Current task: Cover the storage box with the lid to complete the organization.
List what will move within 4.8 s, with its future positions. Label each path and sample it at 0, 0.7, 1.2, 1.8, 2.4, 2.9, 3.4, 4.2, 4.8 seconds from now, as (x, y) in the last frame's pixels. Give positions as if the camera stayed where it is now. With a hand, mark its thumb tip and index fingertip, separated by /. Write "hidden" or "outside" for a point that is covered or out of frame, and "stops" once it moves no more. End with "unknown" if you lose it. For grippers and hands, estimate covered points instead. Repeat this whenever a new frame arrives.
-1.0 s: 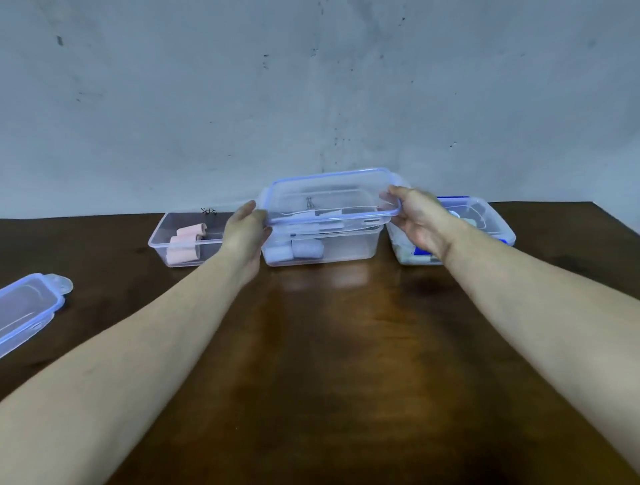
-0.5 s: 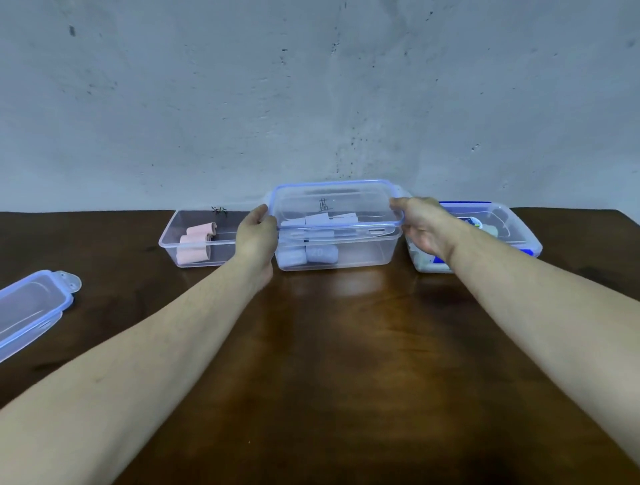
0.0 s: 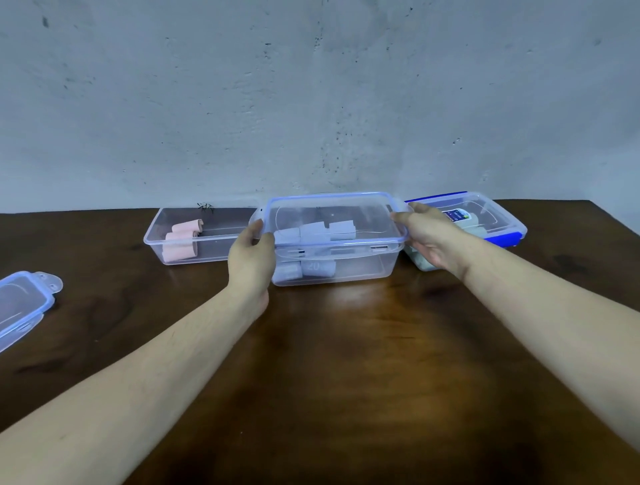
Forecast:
large clear lid with light blue rim: (334, 220) (330, 226) (335, 231) (336, 230) (349, 224) (355, 215) (362, 214) stops
clear box with blue rolls: (334, 256) (332, 259) (337, 264) (343, 267) (355, 258) (362, 249) (369, 235) stops
small clear lid with light blue rim: (14, 306) (14, 306) (14, 306) (14, 306) (14, 306) (14, 306) (14, 306) outside (87, 244)
left hand: (264, 238)/(257, 221) (266, 245)/(259, 223) (293, 238)/(272, 224) (343, 270)/(345, 234) (350, 258)/(356, 228) (361, 246)/(360, 222) (155, 299)/(165, 288) outside (4, 262)/outside
right hand: (390, 217)/(388, 212) (401, 230)/(379, 225) (396, 218)/(395, 220) (351, 209)/(346, 194) (347, 193)/(346, 202) (352, 191)/(345, 187) (174, 250)/(162, 256) (54, 285)/(55, 281) (135, 226)/(135, 222)

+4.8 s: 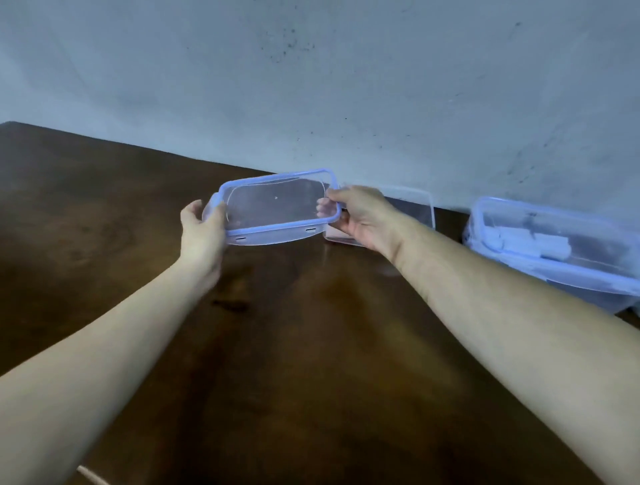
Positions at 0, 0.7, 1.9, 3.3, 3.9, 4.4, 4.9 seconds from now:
small clear lid with light blue rim: (277, 204) (378, 195) (373, 211) (369, 211) (368, 210) (371, 213) (372, 214)
clear box with pink rolls: (392, 212) (392, 212) (372, 232) (370, 235) (369, 236) (374, 240) (376, 240)
left hand: (226, 205)/(207, 202) (332, 182)/(319, 175) (318, 204)/(332, 201) (319, 195)/(319, 184) (321, 194)/(317, 204) (370, 238)/(373, 214) (367, 237)/(371, 215)
right hand: (328, 198)/(329, 195) (434, 207)/(428, 211) (428, 204)/(423, 203) (427, 199)/(422, 195) (430, 203)/(423, 211) (395, 197)/(385, 184) (384, 185)/(379, 187)

